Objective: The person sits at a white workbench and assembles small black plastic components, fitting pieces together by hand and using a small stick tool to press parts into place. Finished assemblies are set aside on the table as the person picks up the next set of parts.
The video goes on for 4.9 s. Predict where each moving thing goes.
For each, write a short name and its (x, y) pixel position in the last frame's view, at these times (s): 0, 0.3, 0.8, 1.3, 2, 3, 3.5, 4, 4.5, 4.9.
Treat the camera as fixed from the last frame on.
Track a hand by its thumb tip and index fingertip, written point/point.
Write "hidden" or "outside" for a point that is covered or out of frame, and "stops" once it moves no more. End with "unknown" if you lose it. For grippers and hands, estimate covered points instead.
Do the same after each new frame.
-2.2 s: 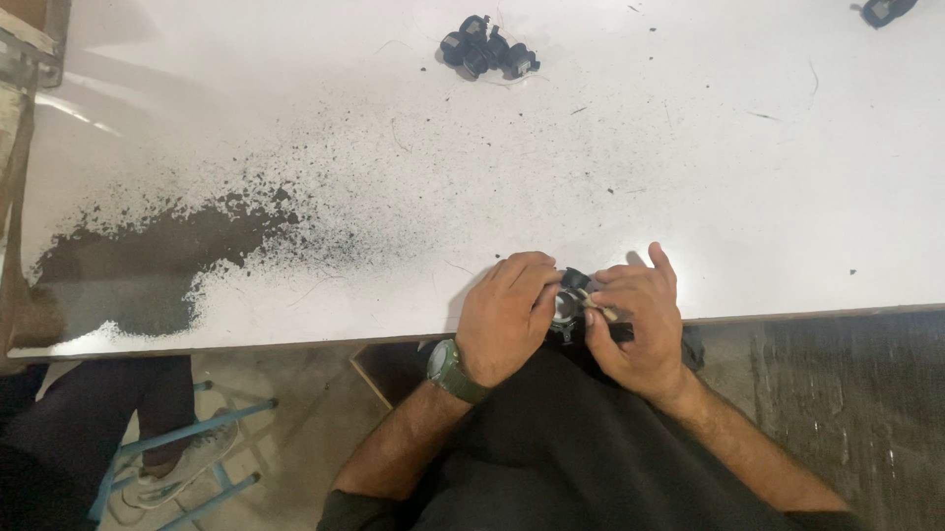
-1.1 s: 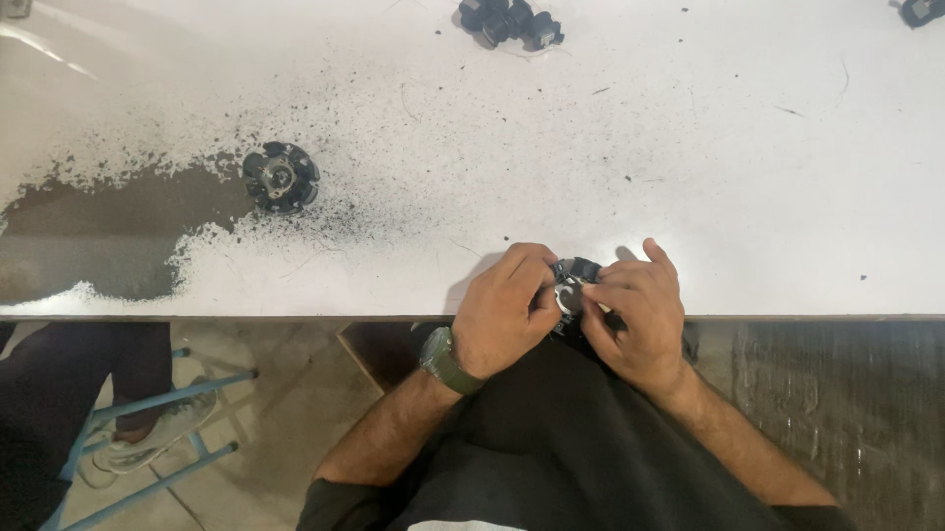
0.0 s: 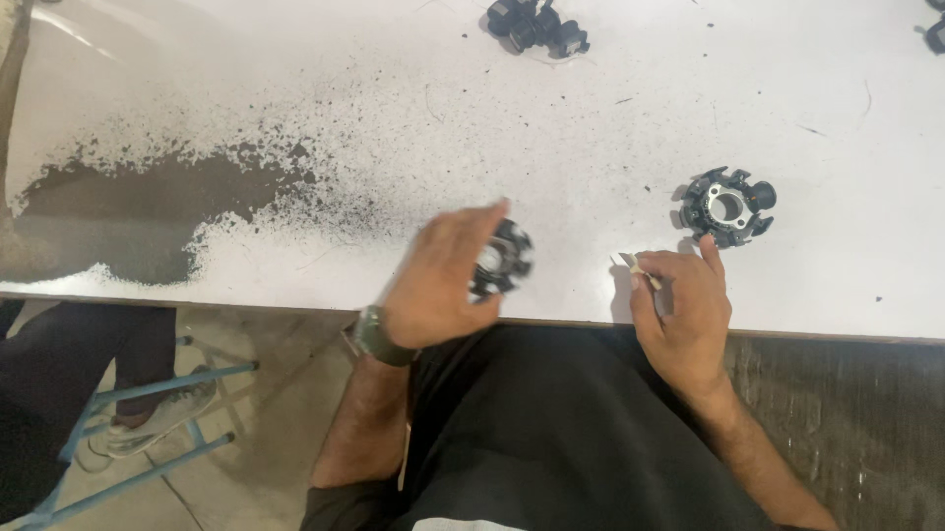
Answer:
black stator ring with metal hub: (495, 257) (567, 287) stops
small blade with taped handle: (636, 268) (656, 271) (611, 286) (608, 290) (600, 299) stops
left hand: (488, 294)/(497, 203) (539, 327)/(606, 244) (558, 272)/(544, 270) (573, 287)/(563, 270) (567, 294)/(564, 282) (569, 289)/(561, 276) (569, 294)/(568, 279) (566, 280)/(559, 274) (564, 279)/(559, 276) (564, 274)/(555, 263)
right hand: (641, 278)/(646, 267) (655, 278)/(671, 268) (602, 287)/(611, 273) (597, 293)/(607, 280) (589, 300)/(594, 287) (593, 298)/(599, 286) stops

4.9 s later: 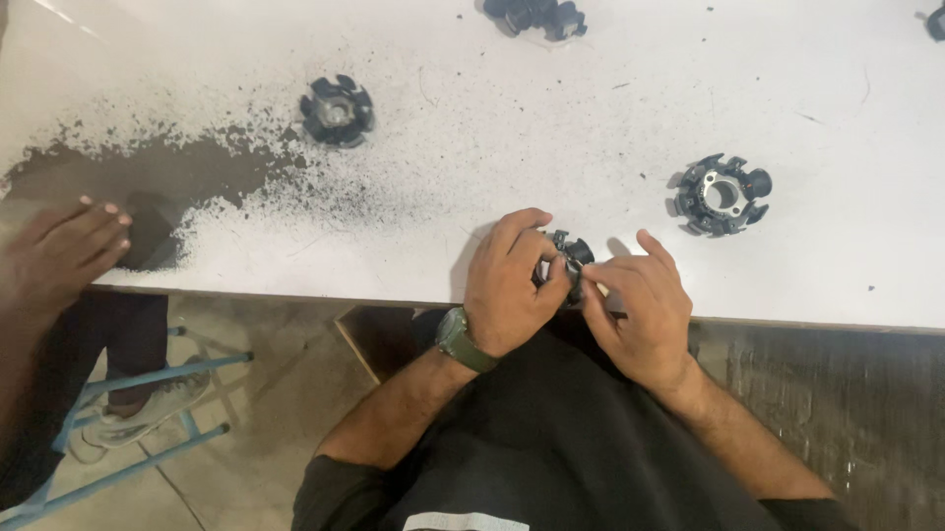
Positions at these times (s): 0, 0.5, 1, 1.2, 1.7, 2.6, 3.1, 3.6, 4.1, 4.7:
black stator ring with metal hub: (560, 267) (556, 270) (554, 272) (562, 275) (564, 278) (567, 279) (595, 274) (705, 222) stops
black stator ring with metal hub: (337, 112) (337, 112) (337, 112) (337, 112) (337, 112) (337, 112) (337, 112) (443, 143) (562, 266) (557, 272)
small blade with taped handle: (596, 283) (607, 275) (605, 270) (603, 275) (594, 284) (592, 288) (615, 274) (703, 244) (653, 261) (603, 263)
left hand: (559, 261)/(550, 250) (540, 264)/(544, 245) (539, 274)/(545, 258) (557, 269)/(558, 251) (546, 266)/(547, 250) (550, 285)/(551, 270) (512, 275)/(514, 263) (446, 193)/(364, 84) (549, 313)/(566, 200) (522, 252)/(508, 243)
right hand: (589, 281)/(595, 270) (596, 270)/(603, 261) (593, 270)/(598, 256) (590, 275)/(597, 263) (581, 281)/(587, 272) (580, 284)/(586, 277) (603, 272)/(612, 263) (697, 248)/(710, 244) (654, 270)/(670, 260) (591, 263)/(601, 250)

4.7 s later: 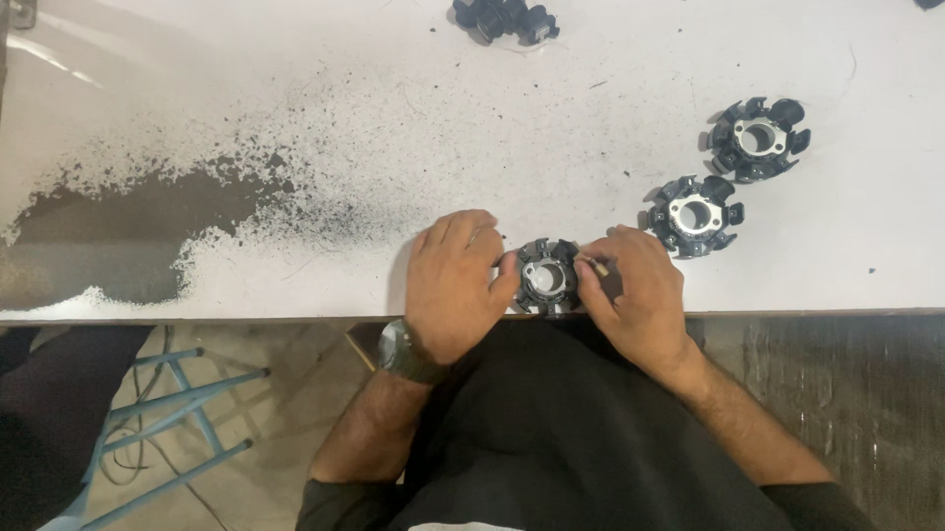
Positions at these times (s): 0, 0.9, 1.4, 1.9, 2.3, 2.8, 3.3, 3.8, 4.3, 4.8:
small blade with taped handle: (594, 264) (585, 286) (586, 283) (588, 285) (583, 282) (594, 271) (587, 287) (585, 287) (587, 278) (591, 180)
left hand: (511, 259)/(497, 250) (548, 280)/(543, 265) (549, 274)/(542, 268) (551, 274)/(543, 268) (550, 272)/(543, 266) (530, 267)/(529, 253) (538, 266)/(536, 251) (529, 280)/(526, 268) (517, 269)/(512, 262) (587, 326)/(571, 221)
right hand: (582, 264)/(590, 251) (577, 285)/(579, 270) (577, 283)/(581, 268) (577, 283)/(580, 270) (575, 282)/(575, 269) (582, 270)/(588, 257) (572, 286)/(575, 275) (571, 281)/(572, 272) (573, 270)/(575, 259) (641, 249)/(680, 213)

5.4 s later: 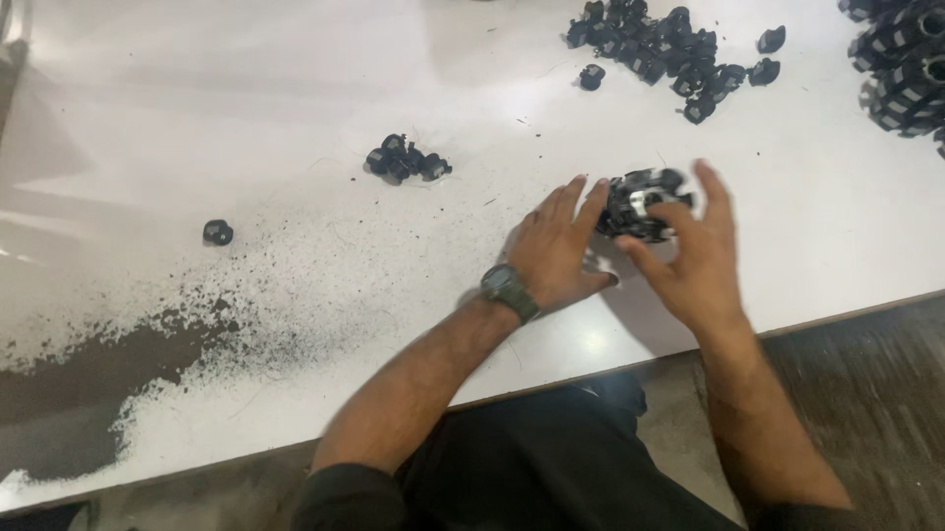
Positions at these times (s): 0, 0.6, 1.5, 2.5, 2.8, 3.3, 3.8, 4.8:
black stator ring with metal hub: (653, 212) (618, 206) (599, 197) hidden hidden hidden hidden hidden
black stator ring with metal hub: (653, 196) (626, 196) (615, 178) hidden hidden hidden hidden hidden
black stator ring with metal hub: (613, 209) (627, 190) (630, 160) hidden hidden hidden hidden hidden
small blade with taped handle: (501, 275) (501, 275) (501, 275) (501, 275) (495, 274) (488, 241) (543, 202) (518, 255)
left hand: (610, 277)/(601, 175) (486, 367)/(469, 307) (483, 368)/(475, 330) (496, 344)/(494, 322) (533, 391)/(526, 341) (463, 372)/(448, 335) (321, 286)/(314, 297) (299, 292)/(288, 300)
right hand: (621, 248)/(651, 215) (600, 233)/(630, 203) (589, 203)/(625, 178) (761, 162)/(790, 130) (518, 290)/(497, 264) (510, 247)/(507, 235) (555, 210)/(558, 215) (528, 268)/(530, 271)

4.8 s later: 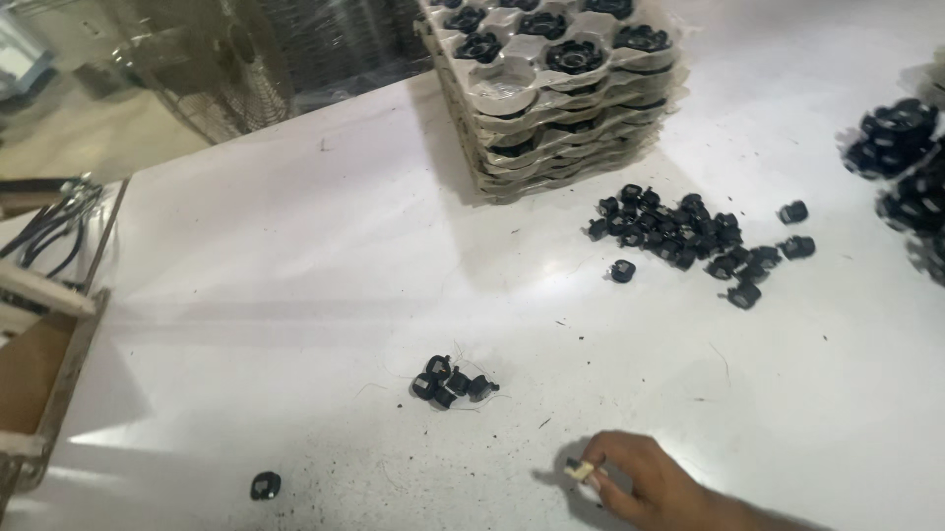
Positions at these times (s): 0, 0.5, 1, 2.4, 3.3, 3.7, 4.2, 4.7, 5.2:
small blade with taped handle: (580, 471) hidden hidden outside outside outside outside outside outside
small black bobbin: (266, 485) (266, 485) (266, 485) (420, 487) outside outside outside outside outside

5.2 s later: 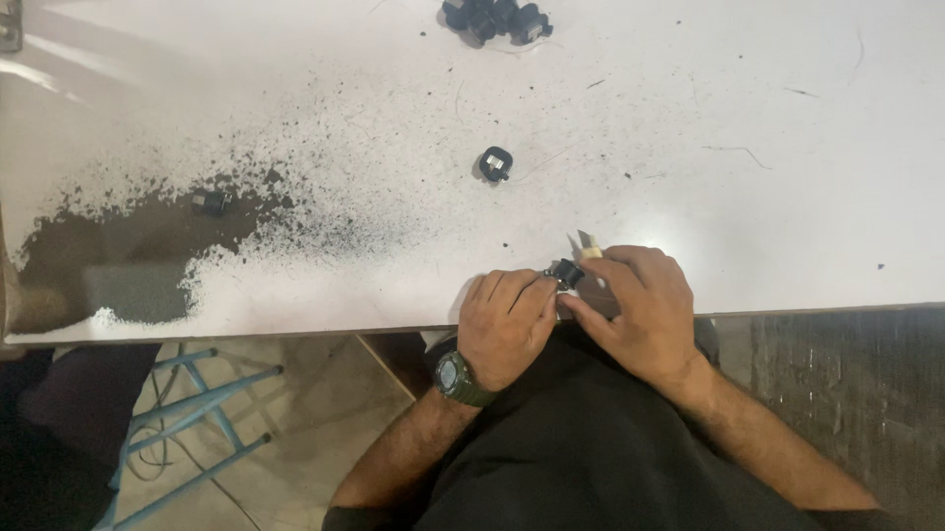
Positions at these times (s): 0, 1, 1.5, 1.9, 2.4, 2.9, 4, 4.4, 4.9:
small blade with taped handle: (589, 246) (586, 306) (593, 305) (590, 306) (589, 305) (582, 298) (578, 240) stops
left hand: (552, 297)/(551, 280) (560, 299)/(563, 286) (558, 295)/(551, 285) (562, 302)/(562, 291) (556, 293)/(552, 283) (553, 294)/(555, 280) (539, 282)/(540, 269) (542, 288)/(543, 279) (532, 288)/(527, 283)
right hand: (575, 293)/(595, 267) (581, 306)/(586, 294) (589, 306)/(593, 300) (586, 304)/(590, 295) (585, 310)/(589, 309) (581, 304)/(585, 304) (563, 292)/(569, 257) stops

